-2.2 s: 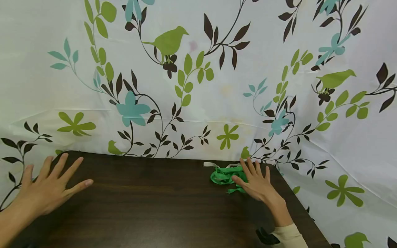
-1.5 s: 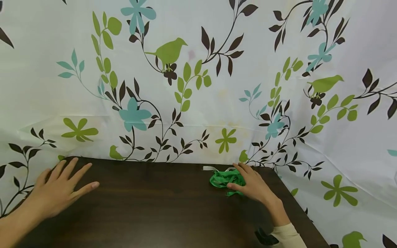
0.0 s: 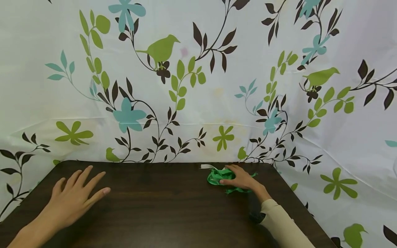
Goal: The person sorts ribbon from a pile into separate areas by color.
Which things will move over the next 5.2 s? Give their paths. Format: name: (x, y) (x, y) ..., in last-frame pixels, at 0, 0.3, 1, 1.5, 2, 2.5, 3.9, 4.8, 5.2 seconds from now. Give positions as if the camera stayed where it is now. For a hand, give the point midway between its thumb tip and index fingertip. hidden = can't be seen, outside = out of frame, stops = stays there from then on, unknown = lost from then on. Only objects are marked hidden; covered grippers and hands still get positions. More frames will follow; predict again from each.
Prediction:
pile of green and white ribbons: (220, 177) (217, 179) (200, 193) (187, 206) (180, 215) (174, 231) (175, 231) (178, 231) (179, 232)
left hand: (101, 183) (103, 184) (109, 189) (121, 193) (138, 207) (144, 216) (172, 230) (173, 230) (175, 233)
right hand: (223, 175) (218, 178) (199, 193) (187, 202) (181, 209) (177, 227) (189, 240) (193, 238) (189, 232)

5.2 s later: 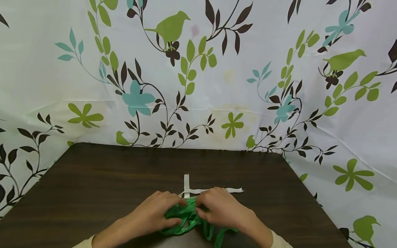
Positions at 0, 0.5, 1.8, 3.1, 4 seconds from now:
green satin ribbon: hidden (189, 202) (182, 187) (189, 171) (185, 162)
left hand: (182, 216) (182, 207) (153, 176) (122, 147) (107, 139)
right hand: (196, 217) (194, 207) (203, 206) (228, 194) (233, 181)

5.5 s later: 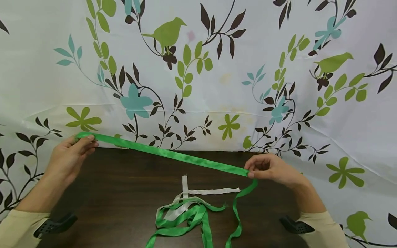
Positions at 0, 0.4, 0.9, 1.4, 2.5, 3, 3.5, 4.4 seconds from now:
left hand: (87, 137) (81, 137) (75, 139) (72, 141) (62, 145) (57, 149) (64, 152) (76, 150)
right hand: (249, 175) (258, 180) (266, 183) (274, 178) (275, 174) (277, 173) (271, 167) (258, 160)

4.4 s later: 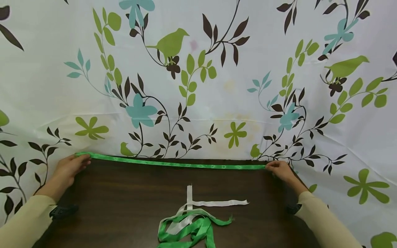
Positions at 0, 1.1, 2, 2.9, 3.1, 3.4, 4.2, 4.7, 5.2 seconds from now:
green satin ribbon: hidden hidden hidden hidden hidden hidden (194, 226) (193, 227) (187, 234)
left hand: (84, 157) (73, 155) (117, 162) (141, 184) (145, 192) (152, 209) (155, 226) (156, 229) (168, 236)
right hand: (267, 169) (272, 163) (255, 166) (222, 194) (215, 203) (205, 219) (202, 234) stops

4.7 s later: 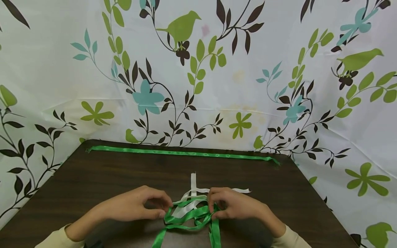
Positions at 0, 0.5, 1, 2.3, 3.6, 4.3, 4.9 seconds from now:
green satin ribbon: (198, 213) (195, 219) (197, 219) (199, 202) (197, 176) (195, 167) (192, 161)
left hand: (165, 214) (176, 220) (187, 229) (174, 211) (151, 179) (140, 165) (130, 156)
right hand: (210, 221) (208, 220) (207, 220) (228, 201) (248, 178) (252, 172) (255, 169)

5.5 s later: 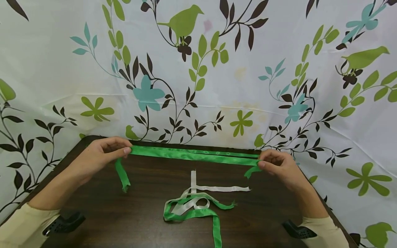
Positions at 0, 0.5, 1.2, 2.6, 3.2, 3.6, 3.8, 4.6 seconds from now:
left hand: (126, 150) (127, 156) (124, 162) (107, 149) (108, 149) stops
right hand: (261, 165) (268, 161) (274, 156) (271, 163) (266, 164) (265, 161) (263, 162) (259, 161)

